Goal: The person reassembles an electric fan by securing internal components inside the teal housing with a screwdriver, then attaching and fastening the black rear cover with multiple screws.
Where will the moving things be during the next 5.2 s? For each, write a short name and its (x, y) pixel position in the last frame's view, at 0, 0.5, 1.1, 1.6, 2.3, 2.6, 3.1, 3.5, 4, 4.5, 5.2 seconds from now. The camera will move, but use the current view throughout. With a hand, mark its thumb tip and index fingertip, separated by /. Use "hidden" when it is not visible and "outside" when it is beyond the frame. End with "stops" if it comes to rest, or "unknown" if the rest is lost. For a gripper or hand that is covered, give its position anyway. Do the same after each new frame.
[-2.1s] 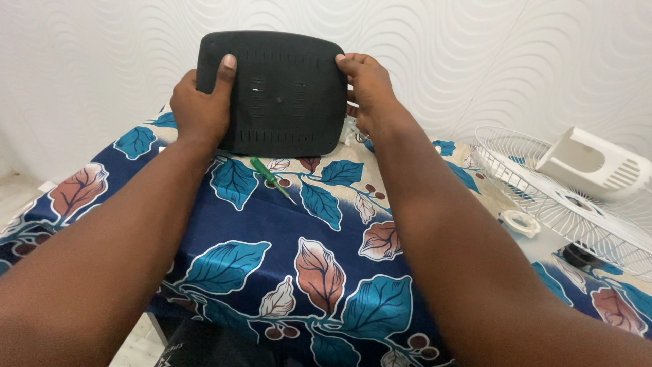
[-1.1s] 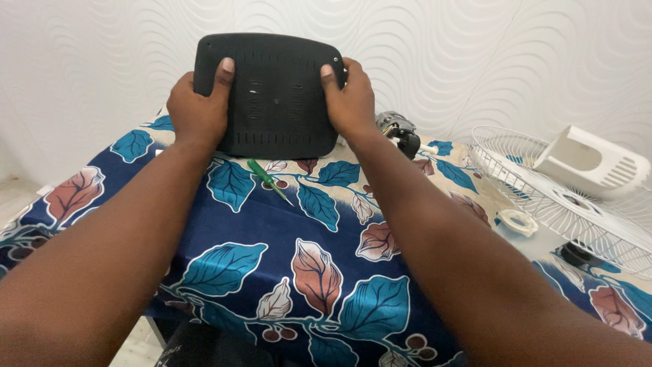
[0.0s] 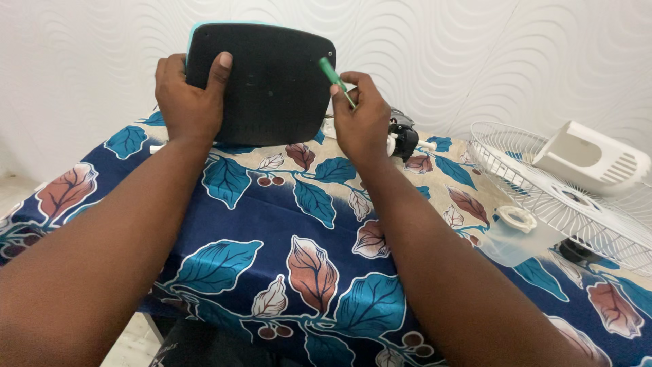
green screwdriver: (337, 83) (360, 68) (366, 72) (364, 72) (364, 75) stops
left hand: (228, 59)/(202, 71) (233, 64)/(205, 74) (232, 62)/(207, 74) (232, 61)/(206, 75) (233, 62)/(206, 77) (234, 63)/(207, 76) (235, 63)/(208, 77) (235, 62)/(209, 76) (236, 61)/(210, 77) (235, 61)/(211, 79) (238, 61)/(215, 81)
right hand: (335, 87)/(342, 83) (350, 75)/(362, 66) (359, 71)/(366, 67) (357, 70)/(364, 66) (355, 67)/(366, 77) (361, 67)/(371, 85) (358, 66)/(369, 89) (353, 73)/(365, 76) (355, 70)/(367, 80) (359, 76)/(362, 65) (354, 60)/(369, 73)

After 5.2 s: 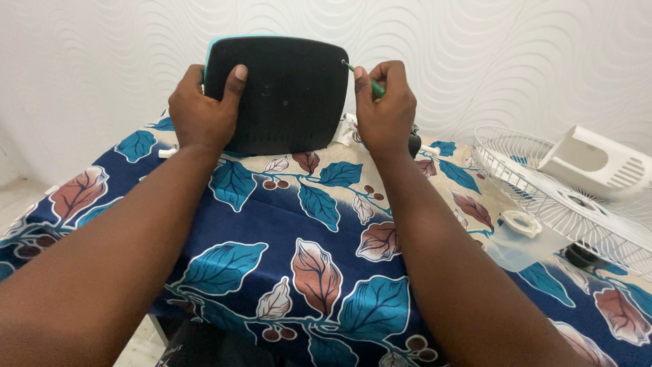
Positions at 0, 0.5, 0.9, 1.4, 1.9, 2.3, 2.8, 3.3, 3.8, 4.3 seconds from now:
green screwdriver: (371, 84) (369, 78) (368, 83) (368, 80) (363, 74) (366, 80) (304, 115) (289, 147) (289, 158) (289, 159)
small silver screw: (343, 61) (344, 63) (345, 62) (349, 62) (352, 62) (328, 58) stops
left hand: (245, 70)/(222, 89) (245, 72)/(223, 86) (247, 73)/(225, 89) (251, 72)/(228, 88) (254, 72)/(231, 86) (249, 70)/(228, 85) (230, 67)/(214, 86) (212, 104)/(202, 112) (178, 111)/(174, 119) (159, 167)/(159, 158)
right hand: (359, 68)/(373, 80) (360, 74)/(367, 73) (360, 82)/(374, 75) (367, 70)/(377, 100) (363, 66)/(378, 93) (372, 74)/(369, 111) (304, 115)/(319, 131) (288, 151)/(303, 156) (282, 168)/(295, 165) (281, 169)/(297, 164)

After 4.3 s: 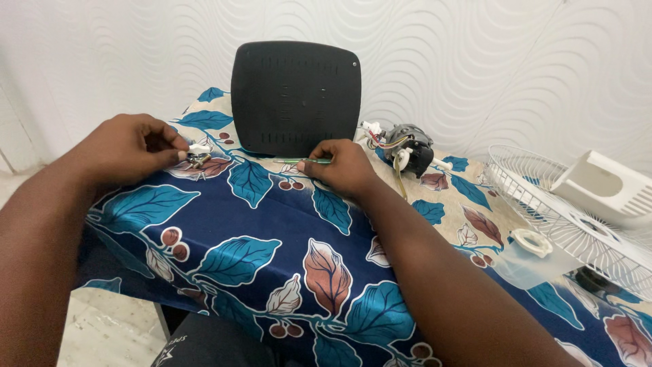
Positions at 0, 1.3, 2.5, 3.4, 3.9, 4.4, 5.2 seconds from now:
green screwdriver: (307, 160) (307, 160) (308, 160) (338, 127) (342, 132) (348, 134) (351, 137)
small silver screw: hidden hidden (199, 167) (332, 135) (327, 136) (331, 136) hidden
left hand: (182, 159)/(182, 150) (183, 160)/(195, 151) (197, 171)/(191, 166) (332, 140)/(323, 140) (323, 137)/(320, 131) (264, 93)/(251, 76) (235, 70)/(242, 98)
right hand: (298, 169)/(313, 166) (299, 166)/(311, 165) (299, 167)/(313, 166) (338, 132)/(332, 136) (331, 134)/(331, 137) (331, 141)/(335, 139) (337, 136)/(342, 140)

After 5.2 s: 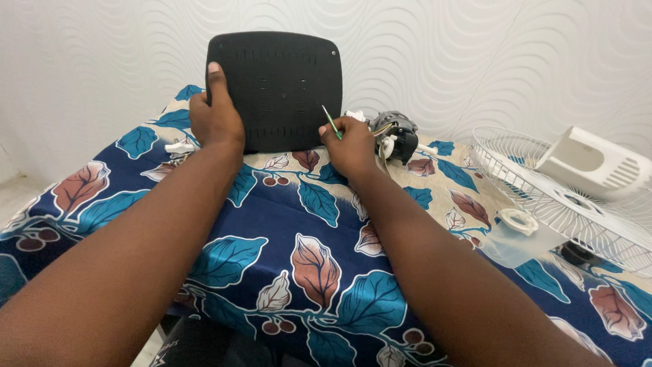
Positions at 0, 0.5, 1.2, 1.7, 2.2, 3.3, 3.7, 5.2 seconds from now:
green screwdriver: (335, 128) (342, 113) (329, 130) (341, 128) (343, 127) (343, 127) (339, 121) (338, 132)
left hand: (211, 65)/(221, 95) (212, 66)/(223, 95) (210, 62)/(217, 93) (198, 62)/(214, 92) stops
right hand: (321, 128)/(326, 132) (337, 117)/(348, 124) (317, 138)/(329, 137) (326, 139)/(332, 136) (324, 135)/(334, 141) (327, 127)/(339, 136) (338, 122)/(345, 131) (334, 136)/(339, 132)

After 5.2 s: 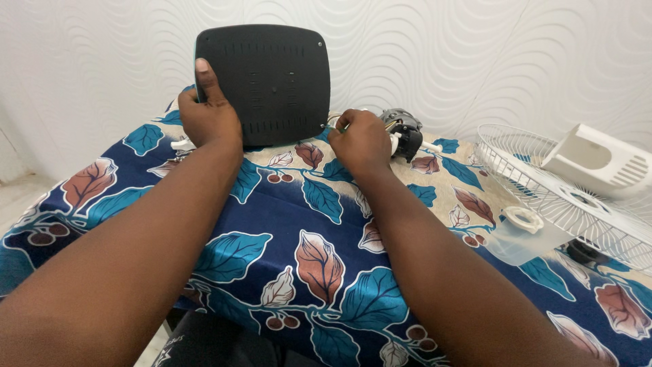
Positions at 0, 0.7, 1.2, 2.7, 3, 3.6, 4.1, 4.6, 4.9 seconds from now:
right hand: (335, 134)/(340, 129) (340, 133)/(341, 123) (331, 119)/(345, 120) (334, 131)/(348, 124) (338, 130)/(343, 124) (331, 126)/(342, 135) (334, 128)/(341, 134) (336, 137)/(342, 138) (336, 131)/(340, 128)

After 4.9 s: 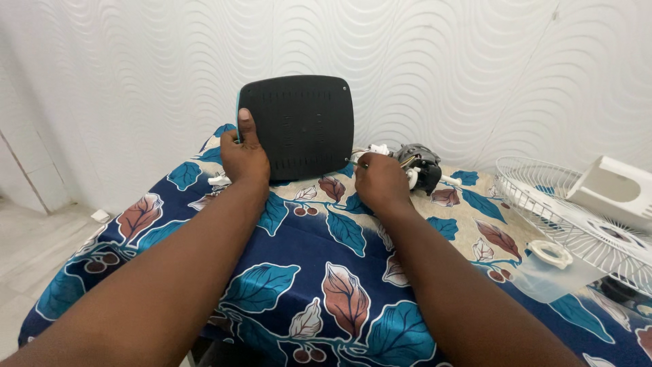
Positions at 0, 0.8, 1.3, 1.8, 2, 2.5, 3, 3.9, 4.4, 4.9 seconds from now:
green screwdriver: (362, 165) (359, 168) (347, 176) (349, 189) (350, 194) stops
small silver screw: hidden hidden hidden hidden hidden hidden hidden (243, 203) (247, 199) (275, 176)
left hand: (245, 110)/(249, 136) (245, 113)/(250, 139) (257, 120)/(244, 142) (249, 128)/(245, 148) (250, 128)/(245, 149) (249, 128)/(247, 149) (250, 126)/(245, 149) (248, 126)/(245, 146) (246, 120)/(251, 143) (261, 135)/(254, 153)
right hand: (356, 167)/(359, 163) (356, 170)/(363, 177) (348, 182)/(356, 184) (307, 184)/(313, 180) (267, 215)/(259, 200) (256, 224)/(237, 201) (230, 210)/(220, 187) (246, 208)/(246, 203) (248, 202)/(250, 198) (276, 180)/(277, 175)

